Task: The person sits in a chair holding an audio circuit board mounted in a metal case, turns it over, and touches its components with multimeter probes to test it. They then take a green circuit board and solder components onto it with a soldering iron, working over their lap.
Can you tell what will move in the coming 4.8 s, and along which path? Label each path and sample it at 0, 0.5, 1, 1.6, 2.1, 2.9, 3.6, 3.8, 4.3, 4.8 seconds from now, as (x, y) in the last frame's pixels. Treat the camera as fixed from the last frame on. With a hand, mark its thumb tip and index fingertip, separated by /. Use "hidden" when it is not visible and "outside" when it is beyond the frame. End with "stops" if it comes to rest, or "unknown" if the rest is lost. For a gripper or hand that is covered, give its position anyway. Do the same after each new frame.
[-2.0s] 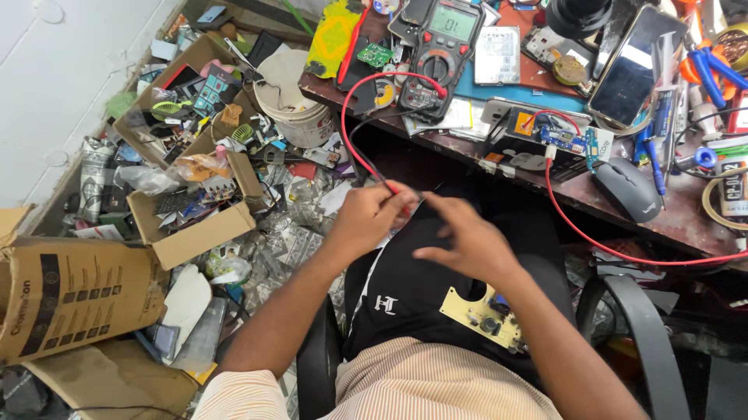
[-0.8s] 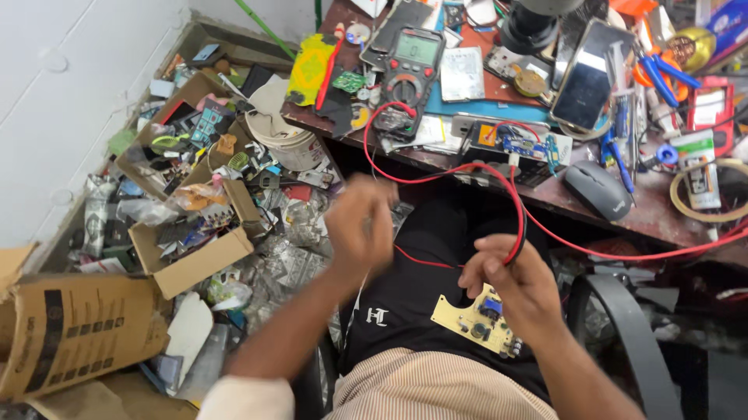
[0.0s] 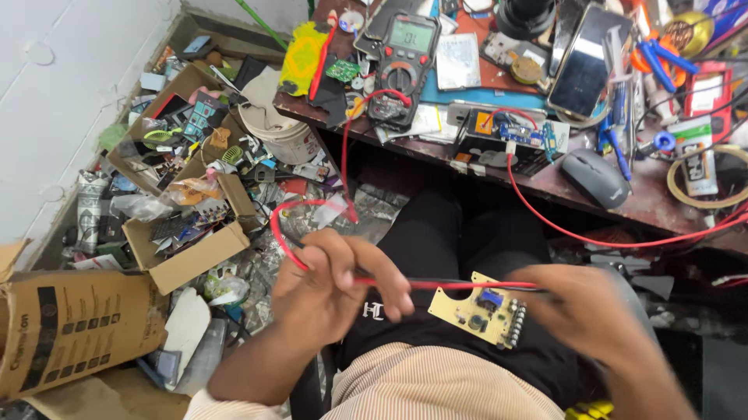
yellow and green circuit board: (480, 312) (480, 312) (480, 312) (480, 312) (480, 312) (492, 311) (514, 333) (491, 409) (484, 415) (525, 394)
grey multimeter probe with red lead: hidden (724, 340) (710, 358) (562, 411) (517, 327) (481, 260) (482, 275) (416, 351) outside outside
grey multimeter probe with black lead: hidden (686, 343) (662, 352) (572, 344) outside (631, 306) (574, 289) (566, 348) (561, 355) (606, 356)
left hand: (321, 247)/(364, 276) (412, 98)/(380, 61) (429, 100)/(390, 68) (506, 340)/(537, 322) (215, 248)/(229, 243) (505, 255)/(495, 265) (519, 273)/(496, 279) (485, 361)/(479, 331) outside/(444, 390) outside/(464, 412)
right hand: (514, 308)/(510, 290) (678, 357)/(709, 367) (704, 348)/(727, 363) (543, 380)/(563, 374) (673, 413)/outside (657, 319)/(689, 326) (542, 329)/(561, 291) (538, 384)/(560, 341) (550, 380)/(569, 347) (587, 380)/(617, 350)

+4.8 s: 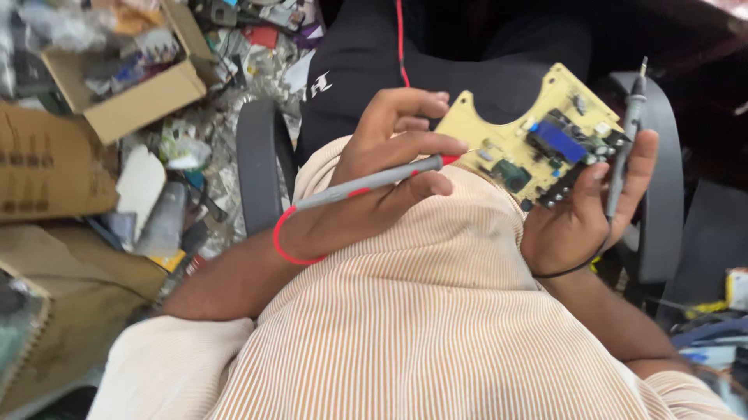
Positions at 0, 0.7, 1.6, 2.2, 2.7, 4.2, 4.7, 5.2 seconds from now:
yellow and green circuit board: (535, 142) (518, 149) (481, 161) (481, 169) (480, 172) (474, 182) stops
grey multimeter probe with red lead: (374, 182) (365, 184) (317, 198) (306, 229) (310, 237) (354, 237) (351, 236) (348, 237)
grey multimeter probe with black lead: (628, 134) (607, 138) (579, 132) (587, 204) (583, 211) (558, 182) (551, 182) (552, 178)
left hand: (448, 193)/(459, 144) (447, 166)/(433, 171) (419, 168)/(379, 178) (415, 190)/(385, 197) (418, 194)/(381, 201) (429, 208)/(387, 205) (428, 209)/(383, 206) (427, 209)/(379, 207)
right hand: (597, 164)/(641, 130) (578, 165)/(618, 132) (572, 162)/(602, 127) (567, 211)/(538, 187) (554, 220)/(530, 191) (540, 166)/(517, 181) stops

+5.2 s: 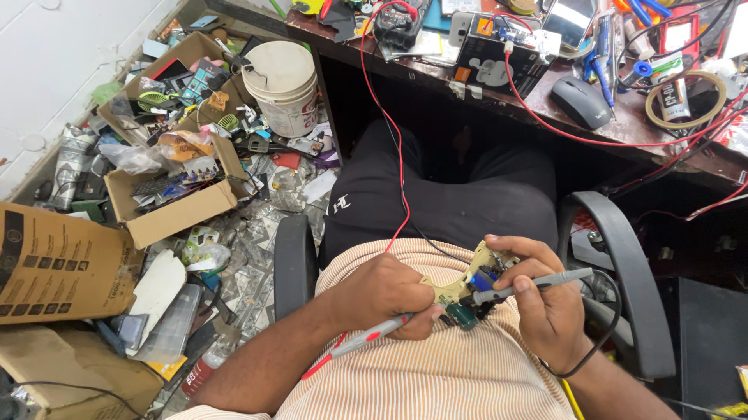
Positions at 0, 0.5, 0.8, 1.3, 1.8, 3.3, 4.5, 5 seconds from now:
yellow and green circuit board: (470, 286) (470, 286) (469, 286) (506, 259) (483, 215) (444, 137) (532, 146) (493, 173)
grey multimeter probe with red lead: (372, 335) (372, 335) (372, 333) (446, 246) (418, 199) (352, 115) (412, 184) hidden
grey multimeter probe with black lead: (533, 285) (534, 285) (533, 285) (563, 262) (529, 221) (491, 219) hidden hidden
left hand: (437, 310)/(397, 308) (436, 309)/(398, 308) (439, 310)/(400, 307) (482, 251)/(458, 251) (458, 196)/(433, 201) (400, 120)/(395, 147) (408, 179)/(396, 172) (526, 123)/(537, 118)
right hand: (521, 275)/(503, 288) (521, 274)/(503, 288) (521, 273)/(504, 286) (551, 255)/(534, 267) (517, 214)/(503, 226) (511, 235)/(483, 220) (593, 134)/(512, 139) (527, 192)/(475, 187)

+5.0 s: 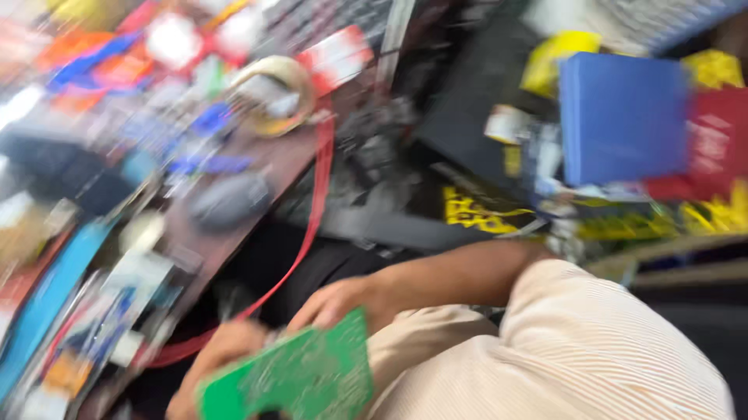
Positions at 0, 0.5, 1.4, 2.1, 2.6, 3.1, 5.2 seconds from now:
yellow and green circuit board: (298, 376) (295, 333) (358, 401) (318, 408) (322, 345) (315, 358) (289, 389)
left hand: (246, 333)/(241, 313) (275, 302)/(268, 286) (298, 408)/(280, 391) (283, 403)/(270, 377) (282, 371)/(269, 351) (260, 368)/(247, 343) (262, 389)/(255, 374)
right hand: (324, 322)/(293, 353) (319, 279)/(297, 312) (358, 322)/(352, 361) (325, 338)/(304, 407) (317, 363)/(306, 368) (306, 319)/(298, 329) (41, 24)/(43, 18)

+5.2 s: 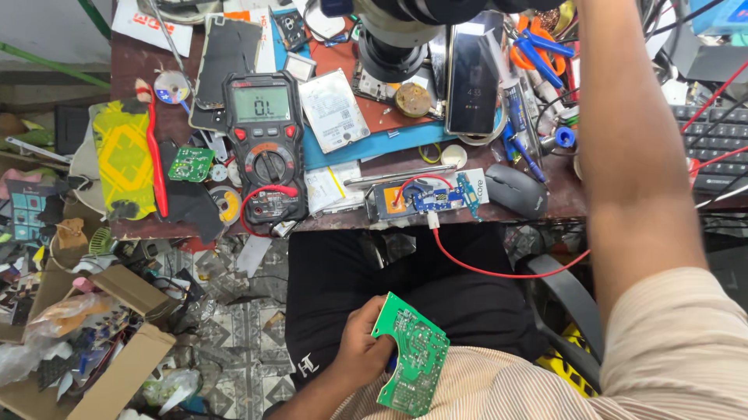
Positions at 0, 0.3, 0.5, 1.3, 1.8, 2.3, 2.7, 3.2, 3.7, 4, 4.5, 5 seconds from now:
yellow and green circuit board: (413, 352) (420, 360) (424, 361) (444, 378) (441, 382) outside outside (500, 407) (447, 387) (443, 379) stops
dark grey soldering iron: hidden (684, 62) (746, 133) (577, 309) (538, 344) (562, 382) (594, 345) (595, 299) (548, 352) (536, 363) stops
left hand: (390, 330)/(403, 318) (399, 337)/(410, 322) (404, 336)/(421, 320) (442, 366)/(444, 345) (436, 367)/(438, 350) outside outside/(474, 416) (460, 407)/(473, 385) (447, 362)/(446, 358) (443, 361)/(442, 349) (443, 362)/(435, 346) (442, 354)/(427, 334)
right hand: (530, 15)/(536, 13) (657, 6)/(671, 4) (744, 116)/outside (590, 325)/(571, 294) (525, 355)/(532, 346) (592, 377)/(570, 372) (616, 337)/(596, 326) (604, 300)/(590, 302) (535, 365)/(534, 346) (515, 364)/(518, 352) (506, 353)/(515, 350) (505, 353)/(515, 353)

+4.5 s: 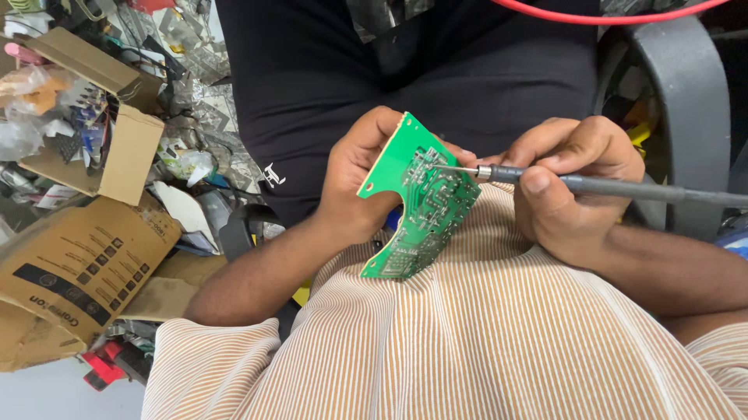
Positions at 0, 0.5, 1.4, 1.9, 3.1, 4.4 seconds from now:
yellow and green circuit board: (421, 198) (420, 197) (424, 199) (424, 198) (424, 190) (574, 272)
dark grey soldering iron: (579, 184) (576, 181) (583, 173) (591, 167) (578, 118) (573, 114)
left hand: (424, 175)/(417, 150) (428, 163)/(409, 131) (433, 183)/(434, 152) (436, 179)/(444, 151) (405, 174)/(432, 118) (527, 265)/(542, 244)
right hand: (534, 169)/(552, 165) (532, 169)/(548, 169) (545, 165)/(552, 163) (561, 157)/(566, 155) (610, 108)/(583, 130) (612, 104)/(584, 128)

